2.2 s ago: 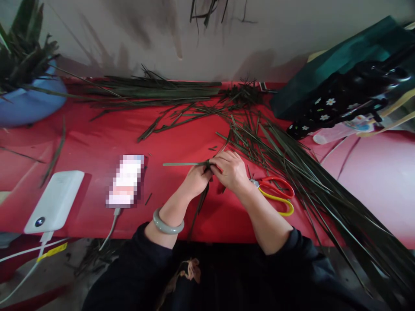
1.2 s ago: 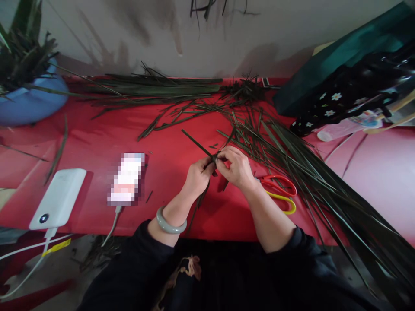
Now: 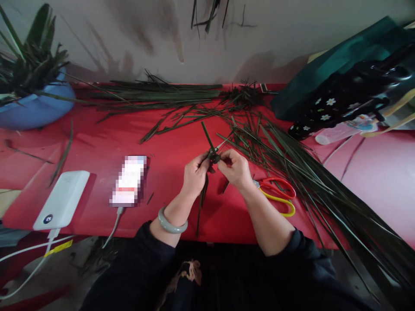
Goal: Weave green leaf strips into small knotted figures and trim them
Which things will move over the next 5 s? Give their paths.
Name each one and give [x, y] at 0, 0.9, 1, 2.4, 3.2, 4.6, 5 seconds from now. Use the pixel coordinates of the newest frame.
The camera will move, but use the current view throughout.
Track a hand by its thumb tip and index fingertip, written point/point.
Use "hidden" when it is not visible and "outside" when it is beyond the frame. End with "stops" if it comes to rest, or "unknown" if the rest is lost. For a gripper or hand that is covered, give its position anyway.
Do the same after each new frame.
woven green leaf figure with trailing strips: [213, 157] [203, 153] [204, 153] [193, 149] [213, 157] [209, 160] [210, 160]
left hand: [210, 159]/[214, 156] [201, 156]/[206, 156] [201, 156]/[206, 155] [193, 152]/[195, 149] [211, 161]/[214, 162] [210, 162]/[210, 164] [212, 163]/[210, 164]
right hand: [220, 162]/[218, 161] [229, 156]/[223, 153] [228, 156]/[221, 151] [221, 150]/[220, 160] [216, 160]/[212, 159] [214, 164]/[209, 163] [214, 164]/[210, 165]

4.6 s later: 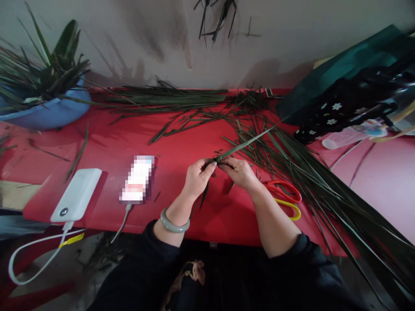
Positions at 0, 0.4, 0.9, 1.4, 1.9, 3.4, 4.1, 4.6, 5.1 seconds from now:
left hand: [216, 163]/[216, 165] [217, 164]/[215, 165] [216, 164]/[214, 162] [215, 162]/[213, 162] [221, 170]/[223, 161] [215, 162]/[214, 164] [215, 160]/[215, 159] [217, 161]/[218, 159] [222, 167]/[222, 159]
right hand: [219, 165]/[214, 165] [219, 165]/[215, 166] [220, 164]/[214, 164] [220, 163]/[215, 163] [220, 163]/[217, 162] [223, 166]/[216, 164] [218, 163]/[218, 164] [221, 161]/[222, 166] [223, 159]/[220, 161]

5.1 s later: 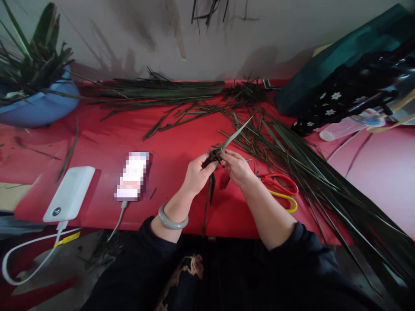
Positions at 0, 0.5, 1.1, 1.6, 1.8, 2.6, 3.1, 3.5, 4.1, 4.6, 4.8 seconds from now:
left hand: [218, 161]/[218, 153] [211, 157]/[212, 158] [209, 155]/[208, 153] [209, 155]/[209, 153] [212, 156]/[212, 154] [215, 159]/[216, 159] [211, 159]/[212, 162] [219, 162]/[215, 157] [218, 162]/[218, 166] [212, 157]/[214, 157] [215, 160]/[218, 160]
right hand: [219, 153]/[217, 155] [215, 157]/[214, 154] [218, 159]/[213, 159] [216, 159]/[210, 158] [216, 157]/[212, 157] [217, 159]/[212, 160] [214, 159]/[211, 155] [219, 153]/[220, 155] [219, 155]/[217, 155] [219, 155]/[214, 151] [230, 146]/[224, 147]

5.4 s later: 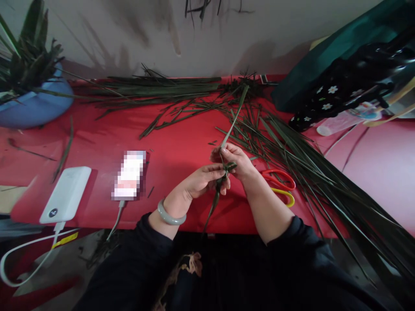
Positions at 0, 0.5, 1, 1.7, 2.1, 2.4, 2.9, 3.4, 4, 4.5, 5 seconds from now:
woven green leaf figure with trailing strips: [226, 168] [206, 156] [203, 156] [203, 154] [206, 152] [208, 154] [206, 154] [208, 154] [206, 151] [206, 152] [201, 149]
left hand: [226, 171]/[229, 172] [203, 152]/[207, 153] [200, 150]/[201, 153] [202, 149]/[200, 153] [205, 153]/[205, 150] [204, 151]/[205, 151] [210, 156]/[208, 152] [210, 154]/[208, 151] [208, 155]/[208, 154] [208, 156]/[208, 157] [204, 152]/[203, 152]
right hand: [222, 149]/[217, 152] [209, 159]/[205, 157] [216, 154]/[208, 154] [207, 159]/[208, 158] [214, 152]/[210, 147] [213, 154]/[211, 156] stops

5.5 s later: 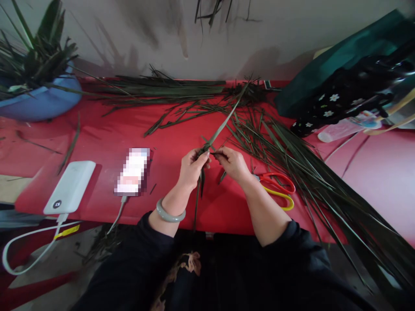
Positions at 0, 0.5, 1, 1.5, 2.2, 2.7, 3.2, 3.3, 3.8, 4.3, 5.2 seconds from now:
woven green leaf figure with trailing strips: [206, 149] [208, 146] [210, 145] [206, 146] [214, 151] [221, 151] [223, 158] [224, 159] [226, 163] [217, 158] [211, 154]
left hand: [209, 151]/[208, 154] [208, 152]/[209, 146] [202, 148]/[206, 146] [205, 151]/[210, 151] [219, 161]/[215, 160] [223, 162]/[222, 160] [225, 166]/[227, 163] [227, 166]/[227, 165] [229, 169]/[225, 174] [220, 164]/[220, 156] [215, 158]/[212, 151]
right hand: [217, 156]/[212, 156] [223, 149]/[220, 149] [209, 160]/[206, 156] [207, 164]/[205, 161] [216, 152]/[216, 152] [227, 143]/[223, 146] [226, 148]/[229, 150] [225, 149]/[229, 151] [220, 153]/[224, 156] [220, 153]/[223, 157] [223, 149]/[217, 149]

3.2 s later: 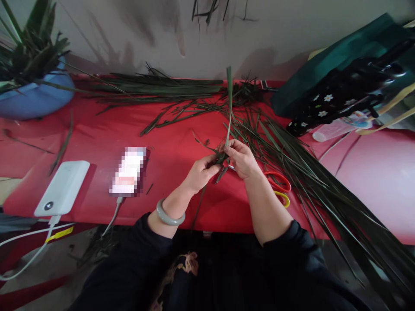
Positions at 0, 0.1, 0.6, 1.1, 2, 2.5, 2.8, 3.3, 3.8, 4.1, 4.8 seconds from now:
woven green leaf figure with trailing strips: [220, 157] [222, 158] [223, 162] [215, 157] [209, 153] [209, 153] [207, 154] [214, 155] [212, 155] [210, 156] [208, 152]
left hand: [222, 165]/[225, 162] [224, 165]/[224, 165] [226, 168]/[222, 173] [217, 163]/[217, 155] [212, 157]/[210, 150] [210, 154]/[209, 153] [208, 151]/[205, 152] [214, 157]/[211, 153] [214, 159]/[210, 156] [211, 156]/[206, 154] [211, 157]/[205, 152]
right hand: [224, 147]/[226, 149] [222, 148]/[227, 150] [217, 152]/[222, 155] [218, 152]/[220, 156] [220, 148]/[214, 148] [217, 154]/[210, 154] [217, 159]/[211, 161] [214, 158]/[210, 158] [218, 156]/[214, 160] [216, 157]/[211, 160] [222, 148]/[216, 149]

